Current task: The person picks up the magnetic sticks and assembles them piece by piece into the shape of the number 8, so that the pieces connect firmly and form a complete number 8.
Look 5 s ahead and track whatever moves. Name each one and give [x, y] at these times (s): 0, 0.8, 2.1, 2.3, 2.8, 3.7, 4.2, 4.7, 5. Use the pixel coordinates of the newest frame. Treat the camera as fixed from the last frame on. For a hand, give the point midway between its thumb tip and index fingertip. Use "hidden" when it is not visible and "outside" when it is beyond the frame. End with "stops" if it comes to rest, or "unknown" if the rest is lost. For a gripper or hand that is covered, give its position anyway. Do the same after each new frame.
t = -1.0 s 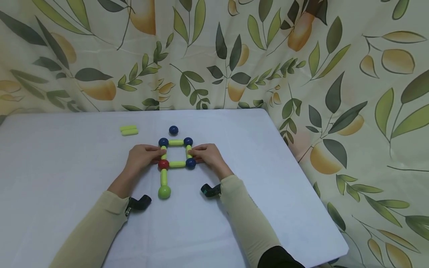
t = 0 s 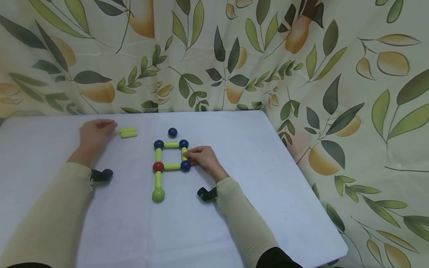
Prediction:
lime green magnetic stick: [127, 130] [127, 130] [111, 138] [110, 142] [115, 154] [152, 162] [185, 173] stops
left hand: [125, 123] [128, 129] [118, 140] [116, 143] [123, 154] [159, 161] [191, 172] [193, 175] [192, 176]

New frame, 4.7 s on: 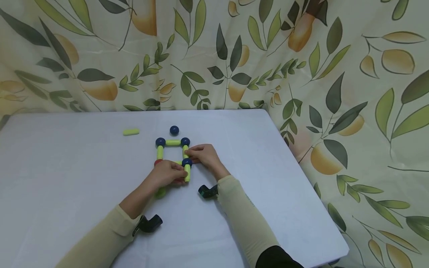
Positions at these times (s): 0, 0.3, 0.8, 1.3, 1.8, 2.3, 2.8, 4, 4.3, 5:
magnetic stick and ball assembly: [174, 163] [174, 163] [174, 163] [174, 163] [174, 164] [173, 164] [168, 165] [155, 164] stops
lime green magnetic stick: [188, 173] [187, 174] [186, 175] [188, 176] [188, 176] [188, 176] [182, 177] [170, 176] stops
left hand: [194, 173] [193, 174] [193, 174] [195, 174] [166, 151] [166, 151] [160, 152] [149, 151] stops
right hand: [194, 152] [194, 151] [194, 151] [194, 151] [194, 151] [194, 151] [189, 153] [187, 135] [185, 128] [184, 130]

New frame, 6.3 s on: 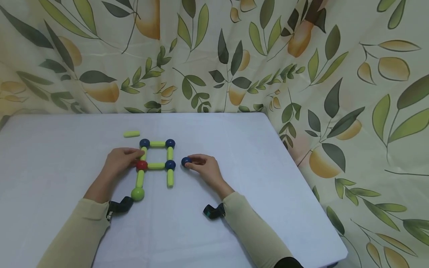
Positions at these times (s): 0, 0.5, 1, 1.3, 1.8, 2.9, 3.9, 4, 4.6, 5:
magnetic stick and ball assembly: [156, 166] [156, 165] [156, 166] [157, 166] [156, 166] [158, 167] [175, 154] stops
lime green magnetic stick: [170, 178] [170, 178] [170, 178] [170, 178] [170, 178] [173, 177] [188, 164] stops
dark blue magnetic ball: [186, 162] [185, 177] [177, 190] [173, 193] [172, 193] [174, 191] [188, 176] stops
left hand: [149, 153] [149, 152] [149, 152] [149, 152] [149, 153] [151, 154] [168, 143] [167, 143] [147, 130] [136, 131]
right hand: [194, 161] [193, 175] [186, 189] [182, 193] [180, 192] [180, 152] [194, 142] stops

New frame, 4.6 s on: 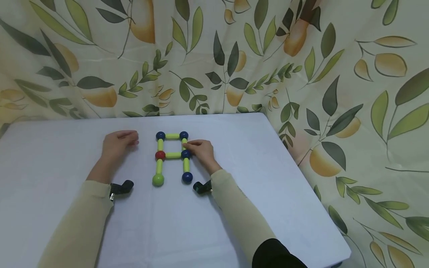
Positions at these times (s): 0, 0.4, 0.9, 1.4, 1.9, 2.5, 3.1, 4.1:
lime green magnetic stick: [130, 138] [130, 138] [131, 138] [130, 138] [135, 149] [136, 160] [143, 168] [165, 186]
left hand: [145, 134] [134, 134] [135, 138] [136, 139] [140, 148] [141, 160] [148, 168] [169, 185]

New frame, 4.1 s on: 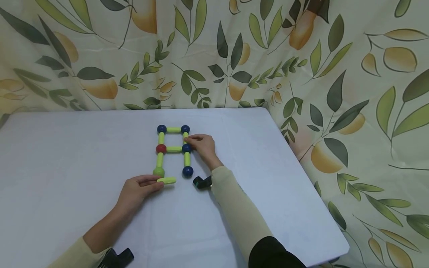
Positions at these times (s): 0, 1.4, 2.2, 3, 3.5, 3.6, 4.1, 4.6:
lime green magnetic stick: [166, 180] [173, 176] stops
left hand: [170, 180] [177, 177] [163, 154] [167, 157] stops
right hand: [194, 138] [194, 139] [194, 139] [199, 143] [197, 167] [196, 170] stops

